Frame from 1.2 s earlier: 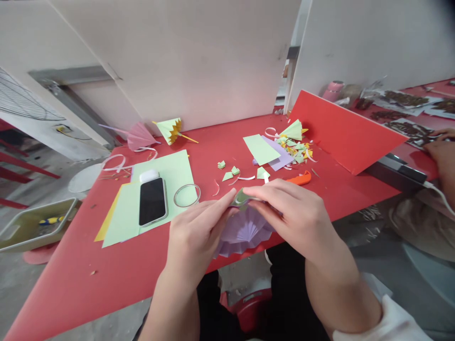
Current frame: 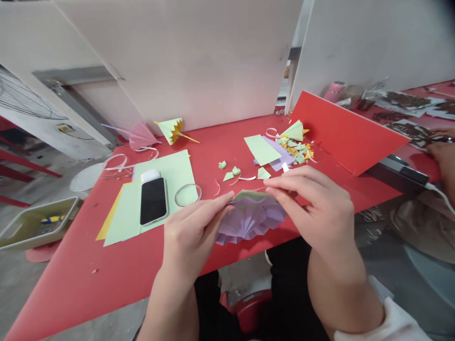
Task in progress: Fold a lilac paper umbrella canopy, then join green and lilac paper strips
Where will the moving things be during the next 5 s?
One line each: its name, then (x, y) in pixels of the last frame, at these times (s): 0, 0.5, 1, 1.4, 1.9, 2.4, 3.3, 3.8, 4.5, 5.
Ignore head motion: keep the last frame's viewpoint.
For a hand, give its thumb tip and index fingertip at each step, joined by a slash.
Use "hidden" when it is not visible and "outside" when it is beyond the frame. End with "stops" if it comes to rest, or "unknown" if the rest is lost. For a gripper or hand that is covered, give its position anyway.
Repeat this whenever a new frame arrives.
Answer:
pleated lilac and green paper umbrella canopy: (247, 217) (240, 213) (234, 212) (236, 216) (238, 220) (239, 219) (235, 191) (213, 181) (231, 202) (231, 204)
left hand: (229, 209)/(234, 197) (220, 204)/(224, 191) (221, 204)/(226, 193) (225, 207)/(232, 198) (228, 207)/(233, 197) (229, 206)/(232, 202) (220, 206)/(197, 168) (201, 195)/(198, 171) (219, 205)/(223, 188) (225, 206)/(232, 197)
right hand: (276, 189)/(266, 185) (265, 169)/(261, 160) (245, 196)/(244, 195) (244, 194)/(246, 197) (244, 193)/(247, 197) (248, 192)/(242, 192) (262, 186)/(251, 178) (231, 224)/(227, 203) (238, 200)/(231, 189) (235, 197)/(232, 201)

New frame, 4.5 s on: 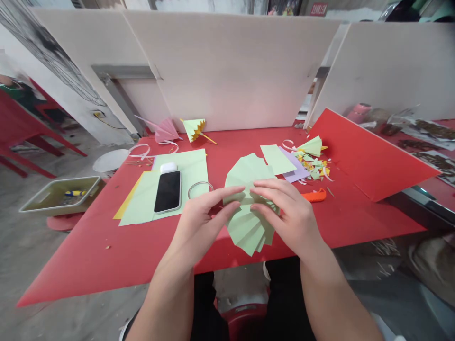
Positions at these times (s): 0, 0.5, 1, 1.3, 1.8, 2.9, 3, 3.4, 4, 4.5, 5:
pleated lilac and green paper umbrella canopy: (250, 205) (250, 206) (249, 207) (249, 204) (247, 211) (248, 210) (247, 211) (245, 208) (245, 212) stops
left hand: (237, 205)/(244, 190) (243, 207)/(251, 200) (240, 206)/(249, 203) (239, 207)/(247, 206) (232, 193)/(236, 187) (237, 210)/(244, 197) (238, 211)/(246, 203) (231, 205)/(238, 203) (236, 209)/(241, 209) (226, 196)/(223, 172) (225, 204)/(240, 196)
right hand: (257, 203)/(251, 192) (253, 200)/(251, 204) (252, 201)/(250, 202) (253, 201)/(250, 203) (248, 203)/(242, 194) (250, 203)/(247, 206) (249, 204)/(247, 203) (255, 202)/(251, 201) (252, 206)/(250, 210) (250, 207)/(246, 212) (250, 208)/(244, 209)

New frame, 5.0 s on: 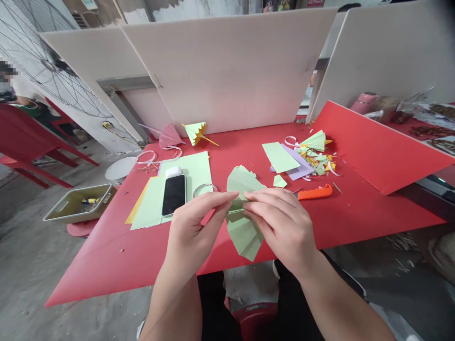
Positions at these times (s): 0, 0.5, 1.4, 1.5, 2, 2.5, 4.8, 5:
pleated lilac and green paper umbrella canopy: (245, 213) (245, 210) (245, 210) (242, 213) (241, 199) (241, 223) (264, 237) (260, 236)
left hand: (226, 205)/(239, 197) (232, 213)/(239, 207) (221, 203)/(223, 178) (223, 202)/(225, 183) (228, 208)/(236, 204) (234, 209)/(238, 199) (230, 192)/(231, 189) (236, 200)/(235, 190)
right hand: (251, 209)/(245, 210) (249, 209)/(245, 204) (251, 207)/(250, 213) (249, 210)/(245, 216) (249, 211)/(242, 201) (242, 214)/(242, 205) (260, 191)/(256, 197) (257, 195)/(261, 200)

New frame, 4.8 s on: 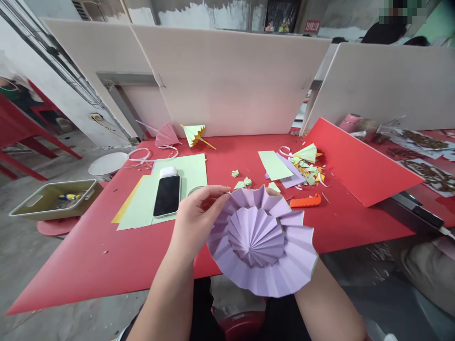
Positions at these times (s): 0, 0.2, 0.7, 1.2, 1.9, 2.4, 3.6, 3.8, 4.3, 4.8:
pleated lilac and green paper umbrella canopy: (260, 241) (257, 239) (252, 243) (249, 231) (237, 215) (231, 225) (239, 229) (248, 221) (246, 205) (248, 226)
left hand: (230, 195)/(230, 193) (235, 203)/(234, 193) (237, 208)/(233, 206) (236, 204)/(238, 186) (227, 203)/(234, 188) (231, 207)/(238, 183) (240, 213)/(251, 190) (244, 212)/(251, 194) (260, 230)/(278, 215) (235, 203)/(241, 201)
right hand: (258, 196)/(253, 202) (256, 200)/(258, 205) (249, 206)/(249, 208) (251, 199)/(252, 202) (246, 207)/(244, 198) (245, 207)/(244, 197) (250, 207)/(252, 207) (262, 193)/(264, 192) (265, 188)/(265, 187) (255, 200)/(252, 192)

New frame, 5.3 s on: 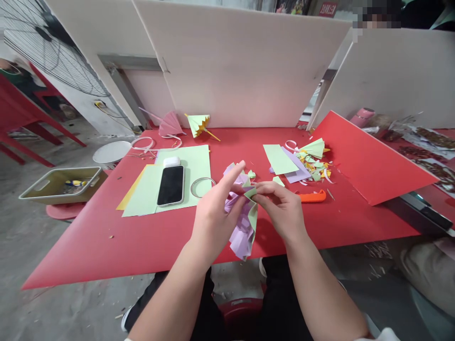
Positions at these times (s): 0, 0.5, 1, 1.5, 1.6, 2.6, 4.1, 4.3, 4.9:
pleated lilac and green paper umbrella canopy: (242, 214) (244, 215) (241, 220) (244, 220) (246, 222) (247, 227) (252, 216) (252, 212) (245, 219)
left hand: (241, 197)/(243, 166) (240, 195)/(247, 168) (235, 193)/(240, 181) (239, 196)/(248, 180) (239, 197)/(252, 183) (245, 199)/(252, 181) (249, 198)/(250, 194) (247, 196)/(250, 196) (247, 194)/(249, 200)
right hand: (254, 195)/(253, 195) (255, 196)/(256, 194) (251, 202)/(251, 198) (255, 201)/(252, 198) (254, 202)/(253, 201) (256, 194)/(256, 196) (259, 200)/(259, 178) (260, 207)/(259, 184) (261, 201)/(259, 188)

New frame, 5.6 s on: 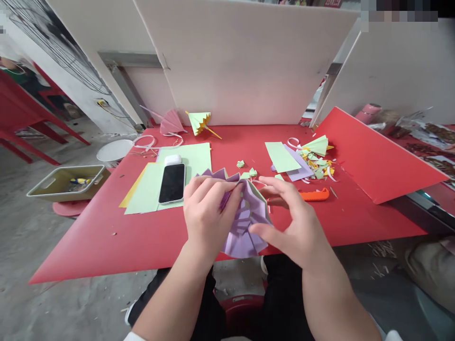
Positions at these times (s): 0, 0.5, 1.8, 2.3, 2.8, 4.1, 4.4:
pleated lilac and green paper umbrella canopy: (243, 216) (254, 220) (248, 215) (260, 196) (261, 206) (265, 208) (267, 214)
left hand: (238, 188)/(238, 193) (245, 195)/(243, 172) (238, 194)/(243, 178) (243, 201)/(260, 176) (248, 203)/(257, 171) (253, 209)/(269, 175) (252, 210)/(267, 177)
right hand: (253, 219)/(258, 181) (269, 196)/(263, 176) (259, 193)/(257, 194) (277, 200)/(262, 196) (258, 211)/(258, 197) (274, 202)/(270, 206) (279, 206)/(268, 206)

